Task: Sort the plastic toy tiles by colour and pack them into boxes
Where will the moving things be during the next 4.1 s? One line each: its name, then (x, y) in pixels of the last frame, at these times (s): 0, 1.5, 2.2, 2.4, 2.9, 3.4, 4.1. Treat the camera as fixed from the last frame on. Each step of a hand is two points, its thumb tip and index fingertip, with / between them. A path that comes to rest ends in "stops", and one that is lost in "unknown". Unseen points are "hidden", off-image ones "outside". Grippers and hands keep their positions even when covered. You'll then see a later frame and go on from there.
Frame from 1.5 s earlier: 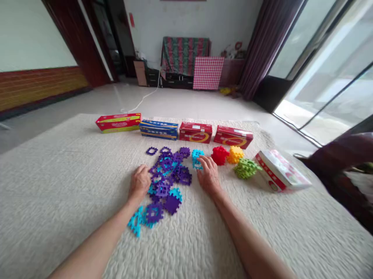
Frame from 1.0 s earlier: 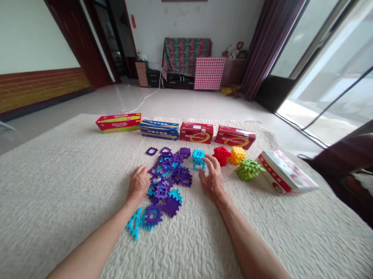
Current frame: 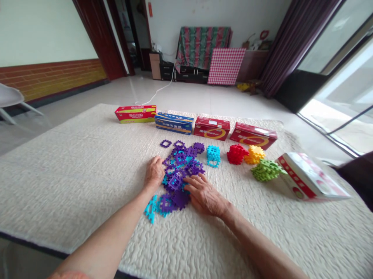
light blue square tile: (186, 187) (214, 163) stops
left hand: (160, 165)/(166, 161) (160, 165)/(166, 161) (161, 164)/(166, 161) (160, 165)/(166, 161) (197, 168)/(199, 162) (194, 176)/(199, 173) (195, 174)/(199, 167)
right hand: (193, 195)/(185, 191) (218, 171)/(217, 158) (227, 181)/(227, 173) (225, 181)/(226, 173) (227, 181)/(228, 172) (228, 184)/(228, 173) (228, 184)/(228, 174)

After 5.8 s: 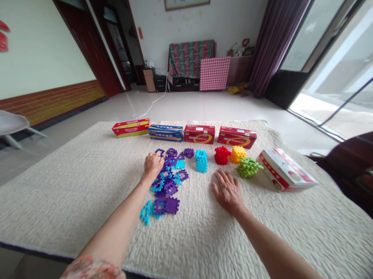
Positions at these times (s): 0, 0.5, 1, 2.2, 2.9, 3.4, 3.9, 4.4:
light blue square cut-out tile: (177, 179) (177, 179) (177, 179) (189, 179) (202, 167) stops
left hand: (161, 158)/(162, 156) (174, 167)/(175, 161) (174, 166)/(174, 160) (184, 182)/(190, 179) (199, 173)/(207, 166) (181, 167)/(184, 160) (177, 168)/(182, 163) (179, 169)/(180, 166)

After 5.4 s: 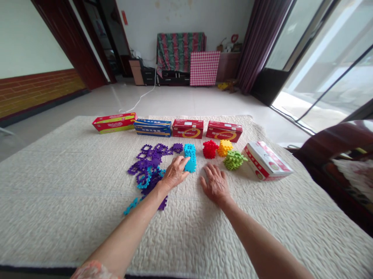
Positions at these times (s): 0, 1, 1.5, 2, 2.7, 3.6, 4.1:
light blue square lattice tile: hidden hidden (158, 170) (160, 170) (162, 169) (189, 170) (191, 168)
left hand: (186, 170)/(191, 158) (155, 170)/(159, 167) (154, 172)/(157, 173) unknown

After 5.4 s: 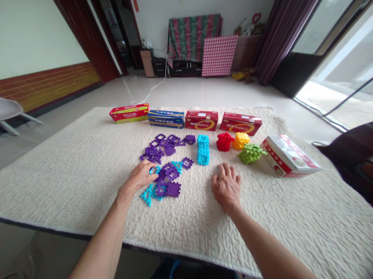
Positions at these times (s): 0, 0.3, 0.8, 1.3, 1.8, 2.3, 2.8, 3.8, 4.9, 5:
light blue square frame tile: (154, 171) (155, 171) (181, 159) (204, 159) (203, 160) (203, 160) (203, 160) (203, 160) hidden hidden
light blue square cut-out tile: (157, 193) (157, 193) (157, 193) (157, 193) (157, 193) (157, 193) (158, 184) (160, 167) (203, 162) (203, 163)
light blue triangular tile: (178, 166) (178, 166) (178, 166) (178, 166) (178, 166) (178, 166) (184, 159) stops
purple round-hole tile: (161, 189) (161, 189) (161, 189) (161, 189) (161, 189) (161, 189) (167, 166) hidden hidden hidden
left hand: (155, 174)/(157, 169) (153, 175)/(154, 174) (174, 158)/(177, 158) (198, 157)/(202, 154) (166, 167)/(169, 164) (161, 201)/(160, 175) (171, 171)/(169, 161) (162, 169)/(163, 172) (199, 160)/(203, 154) (196, 159)/(199, 153)

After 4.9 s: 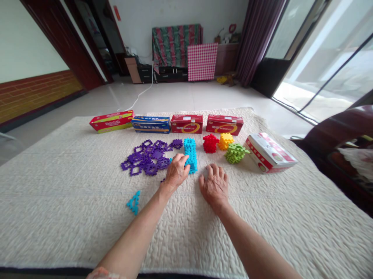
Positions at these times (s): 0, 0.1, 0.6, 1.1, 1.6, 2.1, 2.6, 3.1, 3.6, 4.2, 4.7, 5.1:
light blue triangular tile: (134, 203) (134, 203) (134, 203) (130, 203) (133, 206) (140, 190) (179, 167) (186, 168) (185, 171) (186, 172) (187, 173) (188, 174)
light blue triangular tile: (173, 165) (173, 165) (173, 165) (173, 165) (173, 166) (165, 161) (171, 163) (174, 163) (175, 161) (184, 166) (189, 170) (191, 169)
left hand: (186, 165)/(190, 158) (182, 163)/(186, 157) (146, 172)/(151, 170) (150, 163)/(155, 161) (170, 166)/(174, 161) (166, 164)/(171, 155) (170, 167)/(175, 159) (174, 167)/(177, 157) (175, 165)/(179, 157) (181, 166)/(189, 161) (185, 171)/(190, 169) (185, 170)/(189, 167)
right hand: (204, 176)/(206, 170) (204, 176)/(206, 170) (180, 187)/(175, 180) (132, 212)/(131, 197) (137, 223)/(132, 202) (144, 204)/(143, 185) (180, 173)/(181, 162) (185, 173)/(189, 161) (186, 175)/(186, 161) (189, 172)/(185, 164) (194, 170)/(192, 172) (193, 170)/(193, 169)

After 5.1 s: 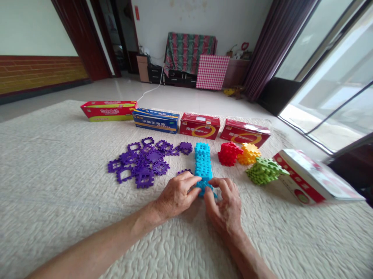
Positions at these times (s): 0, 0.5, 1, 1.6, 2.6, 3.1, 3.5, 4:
purple window tile: (185, 172) (190, 178) (176, 166) (165, 162) hidden hidden hidden hidden
purple square toothed tile: (185, 147) (185, 147) (185, 147) (185, 147) (173, 160) (167, 158) (167, 158) (170, 159)
pile of mostly purple tiles: (142, 161) (142, 161) (142, 161) (142, 161) (134, 164) stops
left hand: (197, 185)/(203, 182) (187, 182)/(192, 174) (174, 170)/(178, 165) (167, 163)/(168, 162) (170, 164)/(179, 161) (166, 161)/(173, 154) (168, 162)/(171, 156) (170, 166)/(173, 158)
right hand: (210, 188)/(209, 186) (217, 182)/(215, 181) (215, 183)/(214, 182) (220, 168)/(214, 165) stops

